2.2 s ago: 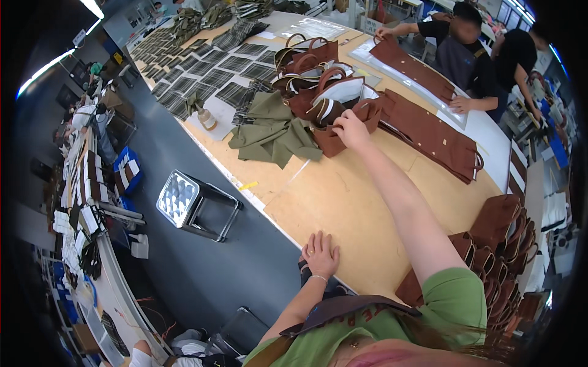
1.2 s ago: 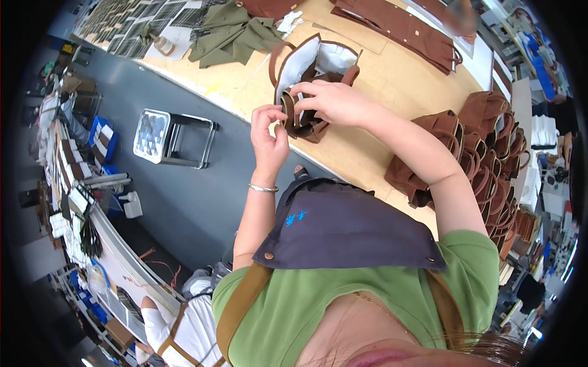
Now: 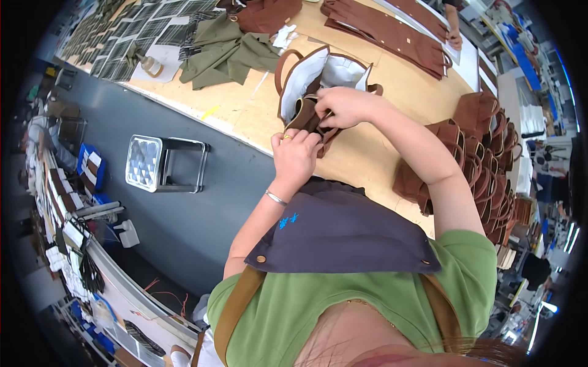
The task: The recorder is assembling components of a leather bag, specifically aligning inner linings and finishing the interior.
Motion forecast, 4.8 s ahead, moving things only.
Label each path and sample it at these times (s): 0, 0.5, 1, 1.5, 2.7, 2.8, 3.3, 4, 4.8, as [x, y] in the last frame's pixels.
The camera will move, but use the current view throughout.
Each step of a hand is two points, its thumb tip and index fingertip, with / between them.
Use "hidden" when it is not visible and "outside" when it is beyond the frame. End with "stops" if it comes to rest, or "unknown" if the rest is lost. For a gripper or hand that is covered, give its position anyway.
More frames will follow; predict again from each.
brown tote bag with white interior: [323, 96] [342, 134] [348, 132] [337, 133] [330, 139] [330, 140] [331, 141] [332, 142] [323, 143]
dark brown zippered inner lining: [309, 116] [303, 106] [321, 87] [312, 96] [298, 99] [297, 99] [296, 101] stops
left hand: [320, 145]/[317, 141] [327, 141]/[321, 122] [340, 125]/[336, 118] [326, 135]/[322, 128] [331, 133]/[327, 130] [331, 133]/[326, 131] [331, 132]/[320, 130] [332, 135]/[323, 135] [325, 142]/[314, 127]
right hand: [326, 124]/[325, 116] [326, 110]/[328, 104] [331, 100]/[337, 97] [327, 100]/[335, 96] [346, 114]/[335, 120] [347, 116]/[335, 122] [349, 115]/[335, 122] [346, 120]/[337, 123] [341, 132]/[336, 128]

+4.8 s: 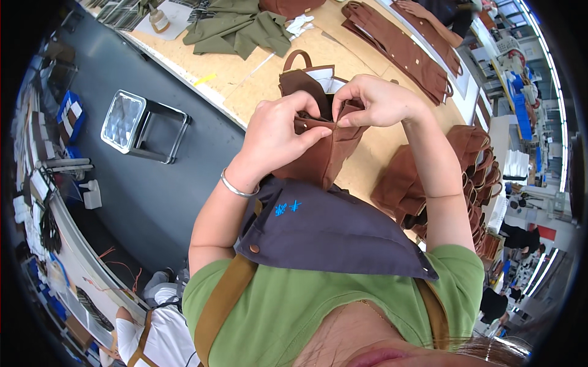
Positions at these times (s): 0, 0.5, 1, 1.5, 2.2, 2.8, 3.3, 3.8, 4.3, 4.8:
brown tote bag with white interior: [322, 133] [322, 132] [330, 126] [331, 126] [327, 124] [324, 126] [313, 107] [308, 93] [311, 94] [319, 132]
dark brown zippered inner lining: [305, 88] [306, 89] [295, 82] [297, 82] [296, 81] [296, 85] [311, 100] [314, 101] [314, 97] [316, 91]
left hand: [324, 132]/[316, 115] [329, 134]/[325, 124] [327, 118]/[319, 106] [327, 107]/[320, 110] [329, 108]/[321, 108] [323, 113]/[322, 109] [270, 108]/[277, 107] [305, 135]/[305, 131] [308, 144]/[308, 136] [312, 115]/[313, 106]
right hand: [342, 126]/[337, 122] [340, 129]/[336, 121] [336, 100]/[329, 99] [335, 99]/[332, 98] [333, 103]/[333, 100] [328, 106]/[332, 102] [353, 134]/[357, 125] [332, 144]/[332, 127] [322, 125]/[327, 122] [328, 110]/[334, 105]

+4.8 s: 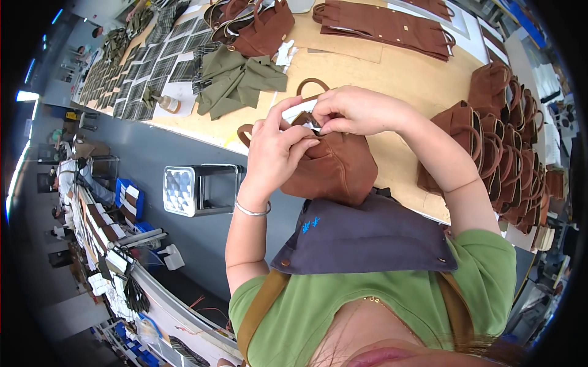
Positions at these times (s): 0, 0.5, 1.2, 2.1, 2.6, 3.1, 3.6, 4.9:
brown tote bag with white interior: [326, 154] [338, 143] [336, 144] [337, 141] stops
dark brown zippered inner lining: [307, 121] [338, 108] [338, 105] [337, 105] [340, 103] [348, 100] [348, 100] [343, 105]
left hand: [313, 143]/[310, 136] [326, 150]/[325, 143] [320, 143]/[315, 137] [321, 142]/[315, 137] [324, 143]/[319, 138] [324, 131]/[317, 129] [328, 128]/[319, 129] [324, 130]/[322, 127]
right hand: [325, 132]/[329, 125] [339, 141]/[341, 134] [338, 136]/[335, 134] [342, 137]/[336, 138] [342, 146]/[340, 143] [342, 130]/[339, 127] [342, 130]/[339, 128] [339, 142]/[343, 137]

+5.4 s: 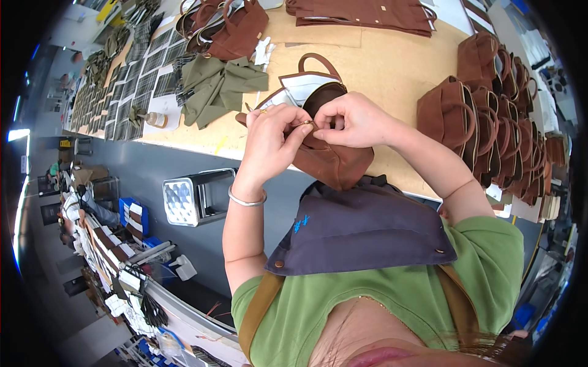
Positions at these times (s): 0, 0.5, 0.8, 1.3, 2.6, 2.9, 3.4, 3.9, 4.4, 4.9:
brown tote bag with white interior: [322, 134] [321, 133] [322, 137] [320, 142] [318, 143] [316, 143] [317, 144] [299, 138] [324, 121] [327, 114]
dark brown zippered inner lining: [322, 97] [326, 98] [321, 103] [319, 111] [310, 117] [302, 124] [308, 115] [302, 107] [321, 110] [324, 94]
left hand: [308, 129]/[306, 127] [311, 128]/[312, 126] [294, 136]/[291, 133] [309, 144]/[303, 135] [297, 146]/[294, 137] [301, 144]/[297, 133] [306, 153]/[305, 149] [260, 153]/[266, 132] [317, 168]/[314, 146] [332, 121]/[333, 120]
right hand: [321, 137]/[326, 135] [341, 140]/[336, 121] [357, 143]/[341, 118] [339, 130]/[335, 124] [337, 129]/[334, 127] [316, 139]/[321, 131] [321, 150]/[324, 141] [328, 134]/[330, 126] [350, 88]/[342, 75] [348, 99]/[338, 90]

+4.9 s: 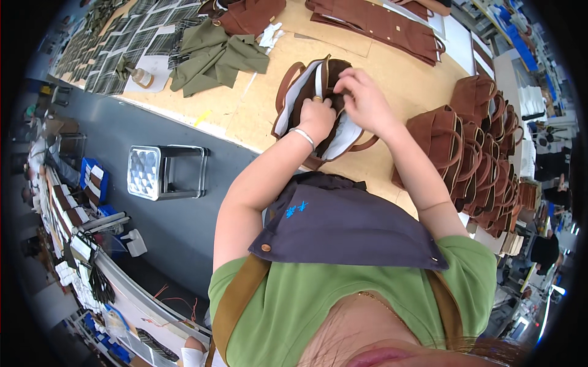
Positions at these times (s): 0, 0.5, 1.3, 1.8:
brown tote bag with white interior: [322, 110] [320, 119] [306, 119] [303, 120]
dark brown zippered inner lining: [323, 90] [319, 101] [303, 106] [302, 102]
left hand: [323, 118]/[324, 119] [287, 131]/[297, 126] [277, 134]/[276, 132] [288, 122]/[282, 114]
right hand: [348, 101]/[341, 89] [330, 133]/[315, 121] [334, 122]/[326, 116] [331, 131]/[328, 123]

